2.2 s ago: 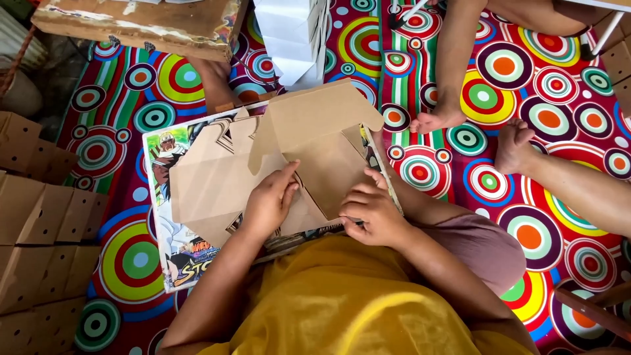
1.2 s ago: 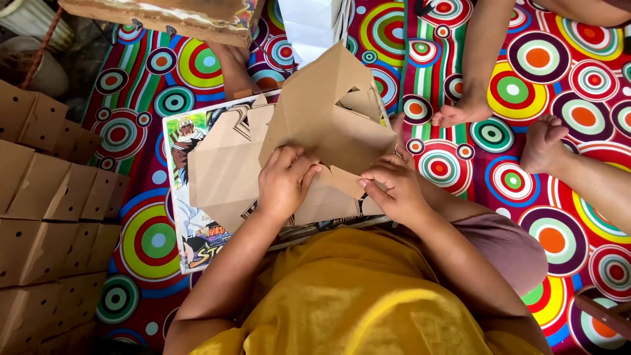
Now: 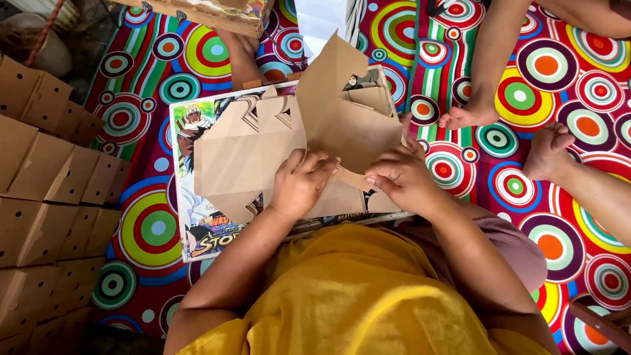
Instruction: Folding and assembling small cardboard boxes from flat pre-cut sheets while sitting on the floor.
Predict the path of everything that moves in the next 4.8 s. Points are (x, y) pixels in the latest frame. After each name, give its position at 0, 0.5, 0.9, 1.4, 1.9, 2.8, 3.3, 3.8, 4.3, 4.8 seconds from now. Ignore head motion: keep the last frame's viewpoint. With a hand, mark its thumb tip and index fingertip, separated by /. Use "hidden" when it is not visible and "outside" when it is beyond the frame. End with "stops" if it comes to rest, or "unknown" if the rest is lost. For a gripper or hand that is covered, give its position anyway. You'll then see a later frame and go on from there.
brown cardboard box: (343, 123) (322, 122) (328, 133) (326, 127) (326, 137) (335, 150) (331, 153) (333, 149) (333, 152) (329, 153)
left hand: (335, 166)/(335, 167) (319, 179)/(307, 154) (340, 203)/(297, 145) (289, 171)/(270, 148) (277, 138)/(275, 130) (297, 164)/(299, 167) (304, 172)/(304, 166) (314, 187)/(295, 149) (313, 189)/(312, 164) (314, 179)/(304, 154)
right hand: (368, 177)/(369, 178) (336, 207)/(327, 186) (377, 142)/(380, 118) (384, 142)/(389, 121) (375, 110)/(376, 112) (364, 155)/(368, 144) (352, 156)/(346, 136) (355, 169)/(349, 156) (354, 179)/(347, 173) (357, 186)/(350, 179)

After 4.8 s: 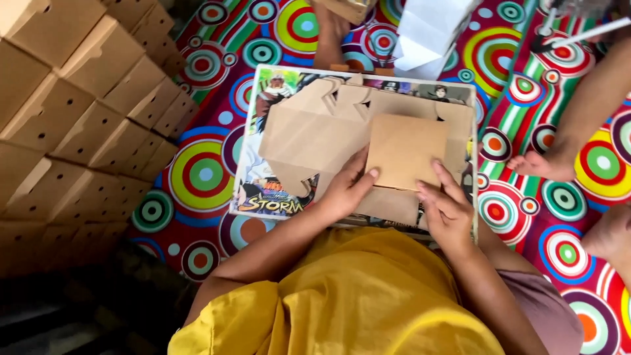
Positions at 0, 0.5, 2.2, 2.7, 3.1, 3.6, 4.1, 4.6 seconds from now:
brown cardboard box: (406, 153) (191, 93) (143, 256) stops
brown cardboard box: (345, 141) (345, 141) (345, 141) (391, 148) (389, 149) stops
left hand: (380, 173)/(374, 146) (193, 136)/(181, 116) (160, 199)/(149, 198) (357, 205)/(359, 178) (368, 218)/(377, 199) (364, 213)/(371, 197) (369, 215)/(375, 201) (369, 207)/(374, 202)
right hand: (418, 195)/(415, 186) (435, 197)/(437, 175) (398, 225)/(398, 202) (400, 233)/(400, 203) (400, 231)/(399, 206) (405, 225)/(403, 206) (405, 223)/(401, 208) (407, 213)/(402, 209)

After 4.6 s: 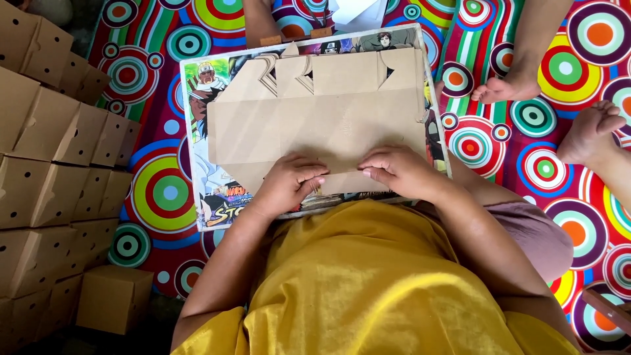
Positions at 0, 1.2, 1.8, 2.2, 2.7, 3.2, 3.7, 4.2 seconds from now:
brown cardboard box: (317, 124) (316, 124) (319, 129) (320, 131) (345, 100) (342, 102) (345, 109) (352, 108)
left hand: (325, 181)/(329, 174) (316, 162)/(316, 162) (318, 151)/(320, 156) (336, 169)/(339, 168) (314, 118)/(319, 115) (329, 132)/(326, 128) (334, 139)/(329, 137) (344, 140)/(336, 141)
right hand: (366, 174)/(361, 172) (394, 158)/(385, 146) (407, 152)/(406, 149) (382, 158)/(382, 162) (381, 165)/(385, 153) (361, 181)/(390, 149) (373, 172)/(385, 143) (376, 169)/(372, 167)

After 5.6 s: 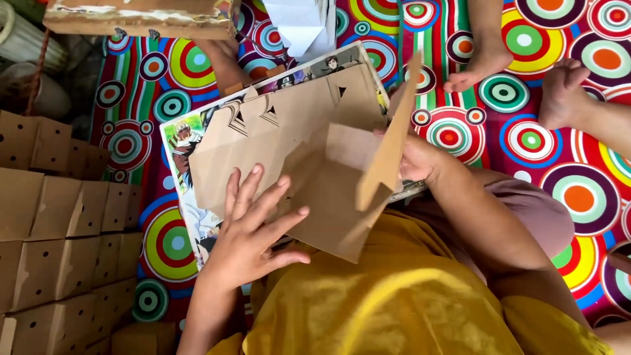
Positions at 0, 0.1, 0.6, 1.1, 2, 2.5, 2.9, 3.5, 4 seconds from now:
brown cardboard box: (345, 182) (346, 188) (341, 170) (363, 175) (352, 182) (348, 192) (347, 188) (343, 187) (338, 185)
left hand: (312, 262)/(308, 212) (306, 256)/(300, 217) (329, 222)/(311, 217) (350, 211)/(337, 203) (342, 191)/(333, 204) (323, 216)/(323, 196) (294, 206)/(301, 207) (338, 217)/(339, 194) (341, 197)/(345, 200)
right hand: (380, 136)/(373, 147) (374, 145)/(371, 150) (386, 151)/(386, 139) (376, 179)/(373, 154) (374, 177)/(376, 177) (363, 194)/(366, 198) (374, 183)/(377, 185) (356, 193)/(362, 202) (354, 204)/(357, 200)

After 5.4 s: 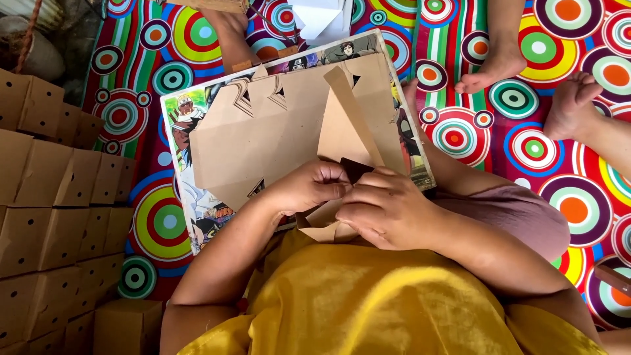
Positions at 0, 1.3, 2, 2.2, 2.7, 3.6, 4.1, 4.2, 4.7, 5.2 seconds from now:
brown cardboard box: (347, 173) (336, 147) (344, 142) (344, 145) (322, 140) (351, 153) (353, 145) stops
left hand: (347, 189)/(351, 192) (338, 154)/(338, 156) (347, 156)/(342, 158) (358, 164)/(353, 165) (373, 178)/(374, 153) (298, 144)/(299, 131) (311, 166)/(312, 161) (312, 166)/(312, 160) (315, 157)/(303, 134) (316, 157)/(321, 153)
right hand: (345, 213)/(337, 212) (345, 195)/(355, 175) (369, 181)/(374, 182) (382, 170)/(383, 186) (374, 162)/(395, 147) (399, 135)/(399, 128) (387, 153)/(385, 138) (387, 153)/(385, 139) (398, 138)/(393, 135) (393, 147)/(396, 144)

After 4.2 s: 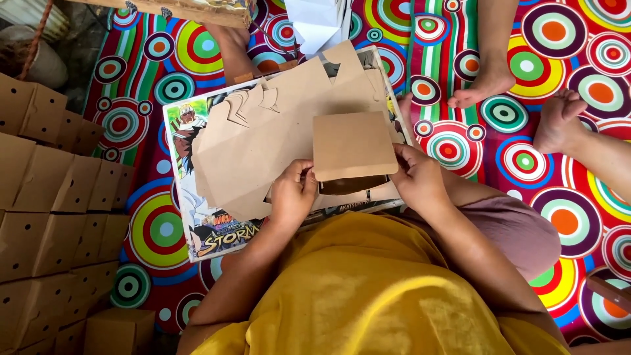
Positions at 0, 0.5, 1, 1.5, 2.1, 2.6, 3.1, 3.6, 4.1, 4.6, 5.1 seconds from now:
left hand: (312, 173)/(312, 167) (315, 164)/(304, 141) (316, 163)/(321, 160) (312, 177)/(300, 136) (327, 183)/(321, 150) (329, 189)/(325, 159) (331, 187)/(338, 175) (334, 192)/(336, 172) (331, 183)/(337, 173) (328, 180)/(328, 159) (334, 184)/(321, 146)
right hand: (386, 161)/(383, 147) (396, 146)/(392, 144) (392, 155)/(394, 152) (380, 173)/(396, 125) (380, 176)/(377, 147) (376, 180)/(371, 165) (378, 180)/(371, 170) (376, 185)/(371, 166) (379, 180)/(371, 166) (375, 182)/(374, 160) (391, 192)/(393, 158)

